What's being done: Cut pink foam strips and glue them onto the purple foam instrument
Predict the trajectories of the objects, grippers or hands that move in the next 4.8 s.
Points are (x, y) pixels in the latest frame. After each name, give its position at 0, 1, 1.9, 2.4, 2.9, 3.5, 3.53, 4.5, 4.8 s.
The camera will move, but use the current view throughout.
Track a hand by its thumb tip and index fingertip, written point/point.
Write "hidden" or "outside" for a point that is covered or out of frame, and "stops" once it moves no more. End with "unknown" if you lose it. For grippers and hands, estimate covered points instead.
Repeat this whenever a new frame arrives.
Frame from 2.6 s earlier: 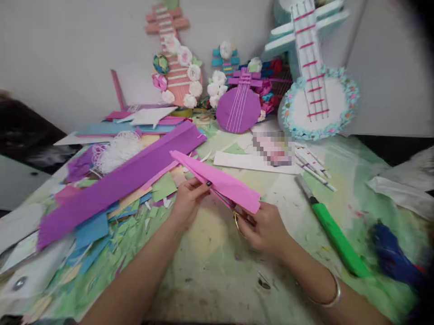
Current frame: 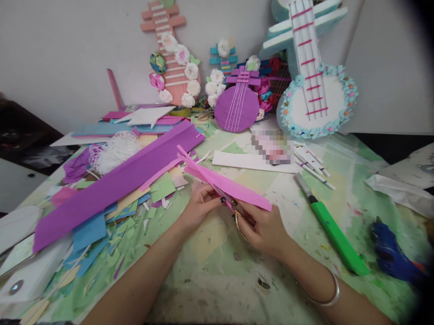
gold-handled scissors: (234, 206) (233, 205) (232, 204) (239, 208) (241, 207) (240, 205) (241, 204) (247, 199) (255, 190)
wide folded pink sheet: (228, 187) (232, 188) (232, 189) (232, 184) (237, 188) (237, 188) (237, 187) (237, 177) (233, 173)
narrow pink strip: (213, 184) (214, 185) (216, 187) (217, 192) (214, 191) (209, 194) (209, 194) (194, 186) (201, 210)
left hand: (230, 200)/(230, 196) (231, 201)/(233, 194) (230, 203)/(233, 198) (216, 207)/(228, 189) (209, 206)/(221, 192) (203, 206)/(220, 190) (203, 206)/(220, 190) (223, 193)/(225, 187) (224, 197)/(227, 188)
right hand: (241, 215)/(234, 208) (239, 213)/(233, 201) (239, 213)/(232, 198) (239, 213)/(233, 207) (239, 210)/(246, 216) (241, 212)/(245, 220) (242, 211)/(244, 216) (238, 207)/(239, 196) (249, 195)/(249, 187)

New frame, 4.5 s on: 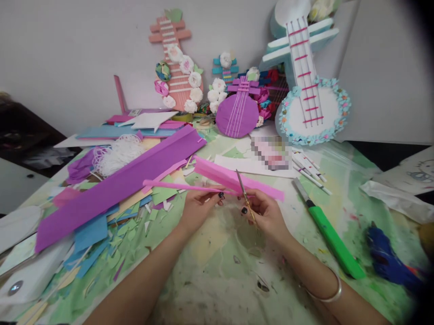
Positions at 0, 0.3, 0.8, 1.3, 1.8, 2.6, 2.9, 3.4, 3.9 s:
gold-handled scissors: (247, 201) (255, 193) (240, 206) (235, 215) stops
narrow pink strip: (197, 189) (203, 211) (224, 208) (213, 190) (214, 192) (218, 197) stops
left hand: (224, 195)/(226, 190) (226, 199)/(228, 191) (220, 192)/(216, 176) (210, 186)/(200, 173) (213, 189)/(207, 182) (217, 194)/(213, 186) stops
right hand: (238, 209)/(240, 199) (249, 198)/(249, 190) (233, 217)/(235, 205) (229, 226)/(232, 218) (227, 230)/(229, 218) (226, 230)/(229, 220) (224, 229)/(229, 219) (225, 228)/(232, 216) (226, 230)/(232, 221)

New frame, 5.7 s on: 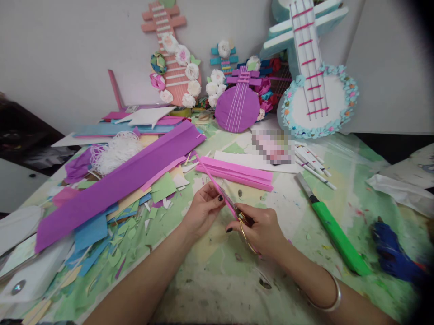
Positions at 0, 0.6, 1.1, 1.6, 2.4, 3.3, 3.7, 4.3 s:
gold-handled scissors: (238, 213) (239, 212) (240, 213) (241, 212) (242, 211) (243, 208) (242, 214) (248, 210)
narrow pink strip: (226, 201) (230, 207) (230, 206) (233, 209) (238, 215) (239, 216) (234, 208) (232, 210)
left hand: (227, 199)/(220, 190) (232, 202)/(225, 196) (232, 201)/(226, 194) (234, 205)/(227, 198) (238, 209)/(234, 201) (238, 209)/(235, 201) (233, 200)/(228, 199) (223, 191)/(221, 189)
right hand: (225, 227)/(233, 217) (226, 225)/(234, 211) (227, 222)/(235, 215) (230, 218)/(236, 215) (230, 217)/(238, 215) (234, 214)/(240, 214) (238, 219)/(239, 220) (237, 211)/(241, 210)

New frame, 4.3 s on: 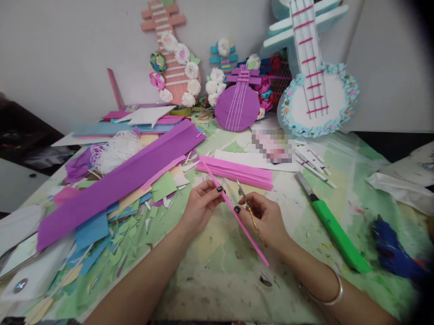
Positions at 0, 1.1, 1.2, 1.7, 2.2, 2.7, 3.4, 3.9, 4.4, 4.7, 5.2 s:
gold-handled scissors: (248, 209) (239, 203) (239, 203) (243, 202) (247, 201) (246, 210) (238, 215) (243, 246) (243, 246) (244, 245) (248, 241)
narrow pink strip: (233, 209) (233, 224) (234, 225) (232, 216) (195, 194) (208, 187) (215, 197) (220, 232) (223, 229) (209, 215) (190, 211)
left hand: (223, 189)/(221, 188) (237, 208)/(232, 203) (237, 208)/(233, 203) (235, 205)/(231, 200) (214, 192)/(211, 187) (202, 176)/(200, 182) (233, 219)/(231, 216) (230, 253)/(231, 238) (233, 261)/(233, 240) (227, 248)/(227, 229) (216, 227)/(213, 218)
right hand: (238, 209)/(241, 208) (238, 215)/(240, 215) (239, 214)/(240, 217) (240, 209)/(239, 208) (237, 206)/(238, 204) (235, 215)/(234, 213) (234, 226)/(234, 222) (236, 254)/(234, 248) (236, 253)/(236, 246) (233, 253)/(234, 244) (239, 245)/(241, 240)

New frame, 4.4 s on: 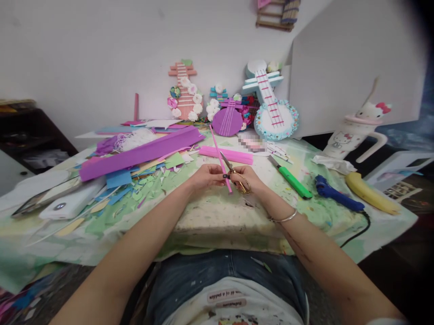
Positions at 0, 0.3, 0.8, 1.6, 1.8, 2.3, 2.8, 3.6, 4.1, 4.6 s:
narrow pink strip: (222, 162) (213, 153) (202, 151) (199, 150) (199, 150) (201, 152) stops
left hand: (228, 176)/(228, 174) (225, 171)/(224, 168) (217, 162)/(215, 161) (213, 161)/(212, 159) (214, 161)/(211, 159) (215, 163)/(213, 160) (215, 163)/(214, 162) stops

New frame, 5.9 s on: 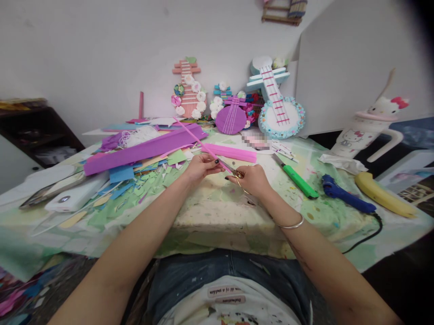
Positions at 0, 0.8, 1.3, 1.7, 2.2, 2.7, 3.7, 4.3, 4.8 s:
left hand: (222, 161)/(219, 162) (223, 164)/(223, 164) (227, 169)/(226, 168) (227, 170)/(226, 169) (228, 172)/(227, 171) (230, 175)/(229, 175) (231, 174)/(229, 175) (232, 174)/(230, 175) (229, 171)/(227, 171)
right hand: (228, 176)/(237, 179) (227, 178)/(235, 178) (226, 181)/(235, 182) (225, 179)/(236, 182) (225, 179)/(236, 181) (224, 186)/(234, 180) (225, 184)/(235, 180) (225, 179)/(237, 180) (229, 174)/(230, 177)

